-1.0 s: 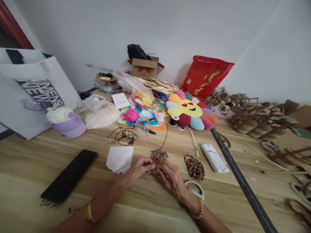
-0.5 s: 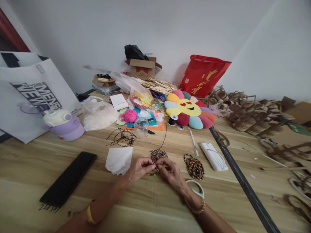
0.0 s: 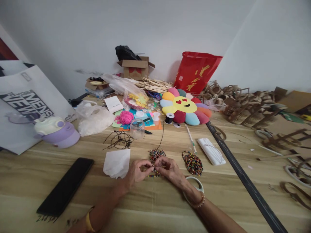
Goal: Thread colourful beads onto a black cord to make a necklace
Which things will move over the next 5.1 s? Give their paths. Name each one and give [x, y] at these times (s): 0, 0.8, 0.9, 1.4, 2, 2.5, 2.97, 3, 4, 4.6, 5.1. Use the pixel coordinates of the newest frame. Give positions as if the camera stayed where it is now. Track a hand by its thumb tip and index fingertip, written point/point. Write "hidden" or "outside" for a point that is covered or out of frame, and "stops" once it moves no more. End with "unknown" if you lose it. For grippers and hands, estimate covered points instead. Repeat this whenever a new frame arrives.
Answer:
left hand: [152, 168]/[153, 171] [152, 168]/[154, 170] [152, 167]/[154, 170] [152, 167]/[154, 170] [154, 164]/[152, 169] [154, 162]/[150, 165] [154, 163]/[152, 166] [154, 163]/[152, 166] [156, 166]/[151, 166] [157, 165]/[154, 167] [154, 163]/[153, 168]
right hand: [155, 168]/[156, 167] [155, 166]/[156, 166] [156, 166]/[155, 165] [155, 167]/[155, 169] [156, 164]/[157, 167] [158, 163]/[159, 165] [157, 165]/[159, 167] [158, 164]/[160, 167] [156, 163]/[158, 167] [157, 162]/[159, 168] [155, 165]/[157, 172]

